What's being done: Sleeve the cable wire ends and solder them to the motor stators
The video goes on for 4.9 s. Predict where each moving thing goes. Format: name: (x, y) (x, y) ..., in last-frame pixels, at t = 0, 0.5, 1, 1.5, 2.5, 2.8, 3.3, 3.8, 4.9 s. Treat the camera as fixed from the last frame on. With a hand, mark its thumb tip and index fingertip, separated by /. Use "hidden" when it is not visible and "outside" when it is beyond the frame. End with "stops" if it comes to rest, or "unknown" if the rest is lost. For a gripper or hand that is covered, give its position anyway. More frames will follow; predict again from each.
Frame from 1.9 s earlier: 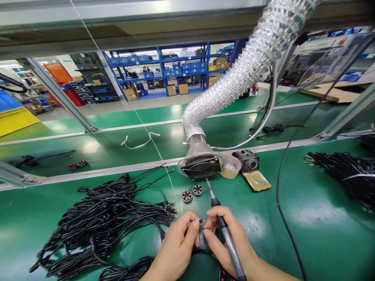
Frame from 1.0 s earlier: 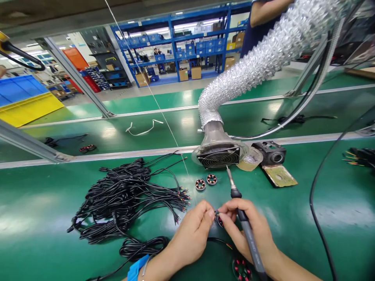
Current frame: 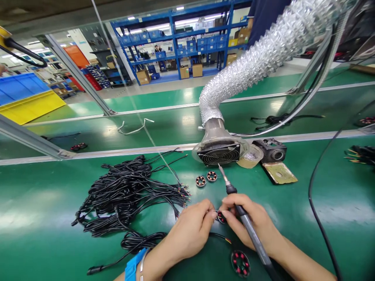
soldering iron: (243, 216) (238, 222) (280, 227) (279, 225) (276, 232) (276, 234) (279, 234) (242, 225) (238, 224)
bundled black cable: (142, 241) (139, 239) (141, 236) (145, 233) stops
thin solder wire: (167, 165) (174, 158) (175, 157) (177, 160) (178, 160) (178, 161) (179, 161) (173, 165) (168, 163)
left hand: (215, 213)/(213, 222) (214, 209)/(211, 218) (208, 205)/(209, 212) (208, 205)/(209, 212) (210, 206)/(210, 212) (209, 206)/(210, 212) (210, 206)/(210, 213) (212, 206)/(211, 217) (211, 208)/(210, 217)
right hand: (228, 211)/(223, 204) (224, 212)/(217, 205) (251, 215)/(243, 199) (253, 216)/(248, 210) (250, 223)/(245, 214) (250, 225)/(245, 215) (252, 226)/(247, 215) (228, 215)/(217, 206) (225, 213)/(216, 201)

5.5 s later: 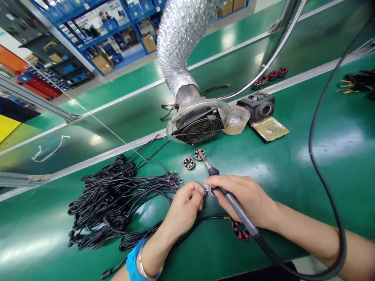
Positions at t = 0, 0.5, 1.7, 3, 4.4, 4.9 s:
soldering iron: (232, 201) (282, 200) (288, 209) (236, 211) (282, 222) (283, 218)
thin solder wire: (141, 156) (144, 157) (148, 157) (143, 157) stops
right hand: (222, 194)/(207, 185) (251, 195)/(244, 190) (255, 202)/(247, 196) (221, 199)/(208, 197) (250, 211)/(238, 197) (251, 210)/(243, 203)

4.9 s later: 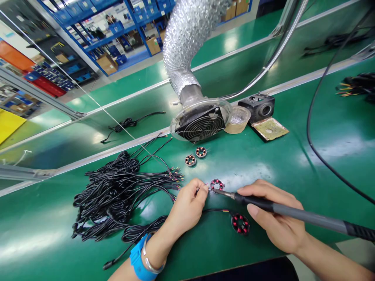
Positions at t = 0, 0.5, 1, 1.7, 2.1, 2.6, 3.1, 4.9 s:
soldering iron: (280, 209) (285, 213) (283, 214) (283, 214) (286, 214) (268, 208) (238, 206) hidden
bundled black cable: (139, 232) (141, 230) (142, 229) (142, 229) (140, 231) (140, 231) (141, 228) (142, 242)
left hand: (206, 186)/(203, 197) (207, 186)/(204, 197) (207, 186)/(204, 197) (207, 187)/(204, 197) (206, 186)/(203, 196) (209, 188)/(207, 199) (209, 189)/(209, 197) (213, 202)/(214, 202)
right hand: (251, 203)/(242, 196) (256, 207)/(246, 197) (254, 208)/(242, 198) (257, 208)/(246, 198) (256, 206)/(246, 197) (237, 192)/(229, 178) (221, 198)/(212, 192) unknown

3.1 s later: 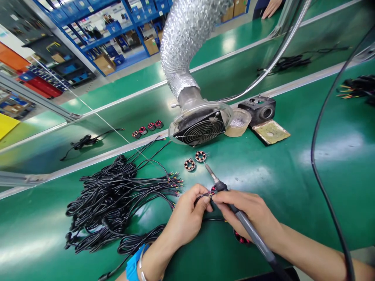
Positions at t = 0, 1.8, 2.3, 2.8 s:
bundled black cable: (138, 242) (139, 254) (128, 266) (112, 280)
left hand: (210, 196)/(210, 204) (214, 211)/(215, 211) unknown

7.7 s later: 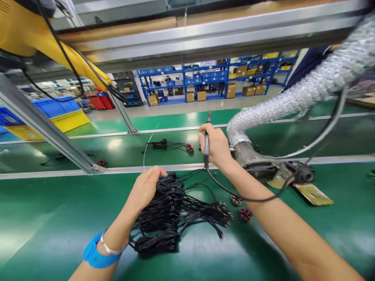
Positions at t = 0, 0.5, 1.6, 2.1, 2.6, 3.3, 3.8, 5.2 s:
soldering iron: (207, 142) (279, 219) (291, 251) (292, 249) (289, 244) (290, 246) (297, 246) (307, 241)
bundled black cable: hidden hidden hidden (177, 236) (174, 231) (166, 240) (188, 263) (207, 254)
red-wound motor stator: hidden (261, 206) (274, 249) (275, 252) (273, 245) (273, 247) (278, 245) (279, 242)
thin solder wire: (146, 151) (217, 167) (218, 178) (216, 178) (203, 166) (194, 175) (218, 185) (223, 177)
left hand: (158, 168)/(164, 178) (260, 234)/(260, 237) (265, 234)/(267, 246) (269, 245)/(267, 254) (213, 195)/(214, 192) (198, 222)/(196, 228) (256, 266)/(255, 273) (271, 234)/(273, 244)
right hand: (201, 135)/(201, 132) (265, 215)/(269, 211) (282, 258)/(279, 249) (280, 259)/(278, 251) (278, 256)/(274, 243) (279, 257)/(274, 243) (285, 253)/(282, 242) (286, 232)/(286, 231)

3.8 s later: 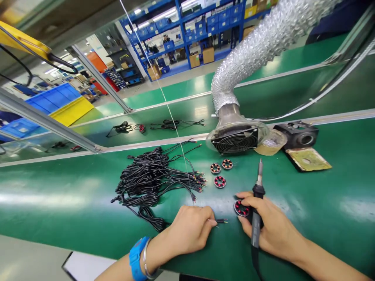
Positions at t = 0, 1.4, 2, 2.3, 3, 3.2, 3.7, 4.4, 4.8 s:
soldering iron: (257, 209) (258, 206) (255, 210) (303, 230) (303, 228) (301, 229) (296, 233) (268, 220) (256, 217)
bundled black cable: (152, 219) (160, 214) (163, 211) stops
thin solder wire: (184, 156) (190, 149) (185, 149) (184, 149) (185, 150) (185, 150) (186, 151) (187, 150) (192, 150)
left hand: (214, 222)/(212, 227) (232, 199)/(233, 207) (229, 194)/(225, 202) (227, 195)/(225, 202) (226, 194)/(225, 202) (226, 194)/(225, 202) (227, 195)/(226, 202) (228, 194)/(226, 204) (230, 199)/(228, 208)
right hand: (244, 214)/(242, 205) (243, 198)/(239, 197) (244, 201)/(233, 195) (277, 216)/(267, 194) (273, 214)/(267, 207) (273, 217)/(266, 207) (271, 222)/(261, 210) (250, 206)/(239, 194) (241, 203)/(231, 196)

